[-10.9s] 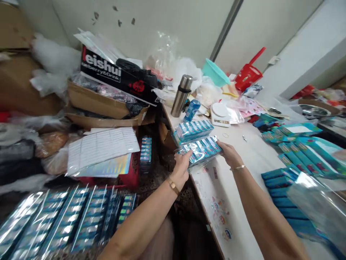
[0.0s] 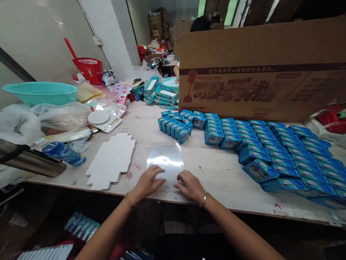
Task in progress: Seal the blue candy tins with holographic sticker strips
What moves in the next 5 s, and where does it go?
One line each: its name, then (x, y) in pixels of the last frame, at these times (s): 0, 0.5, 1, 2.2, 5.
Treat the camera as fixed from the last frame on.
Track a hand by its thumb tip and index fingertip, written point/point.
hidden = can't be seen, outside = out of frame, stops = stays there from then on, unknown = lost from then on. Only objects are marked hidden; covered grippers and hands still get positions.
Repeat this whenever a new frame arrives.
left hand: (161, 176)/(162, 170) (169, 178)/(168, 180) (163, 169)/(165, 170) (165, 177)/(169, 173) unknown
right hand: (176, 184)/(178, 182) (175, 183)/(175, 180) (174, 176)/(172, 176) (178, 184)/(173, 179) (174, 165)/(173, 160)

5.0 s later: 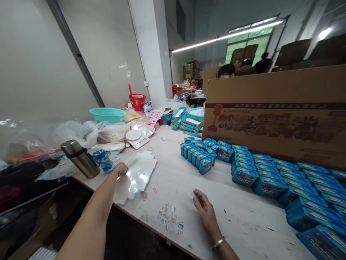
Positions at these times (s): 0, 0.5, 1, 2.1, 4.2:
row of blue candy tins: (196, 157) (196, 157) (196, 157) (197, 163) (168, 176)
right hand: (192, 198)/(192, 192) (194, 192)/(193, 191) (222, 192)/(223, 178) (214, 176)/(210, 160) (203, 154)/(208, 151)

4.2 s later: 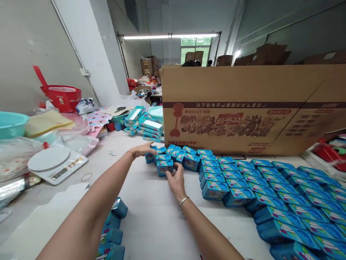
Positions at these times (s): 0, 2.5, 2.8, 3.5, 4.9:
row of blue candy tins: (169, 155) (165, 164) (164, 162) (163, 161) (158, 162)
single blue candy tin: (165, 168) (166, 191) stops
left hand: (160, 152)/(156, 141) (159, 162)/(152, 165) (149, 148)/(133, 145) unknown
right hand: (168, 171)/(173, 164) (180, 162)/(181, 160) (177, 165)/(180, 161) (170, 168)/(178, 159) (173, 162)/(176, 158)

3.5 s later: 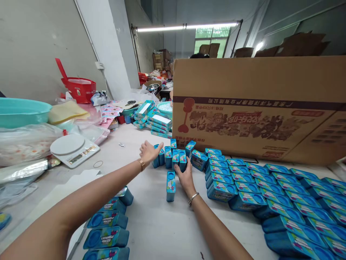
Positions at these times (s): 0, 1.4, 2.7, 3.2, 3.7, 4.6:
row of blue candy tins: (170, 157) (165, 157) (162, 168) (159, 219) (160, 253) (160, 250)
single blue candy tin: (171, 186) (171, 186) (171, 186) (180, 204) (181, 232) (185, 236)
right hand: (176, 164)/(185, 156) (180, 158)/(182, 155) (174, 153)/(171, 153) (163, 183)/(162, 183) (162, 197)/(152, 207) (191, 256)/(186, 229)

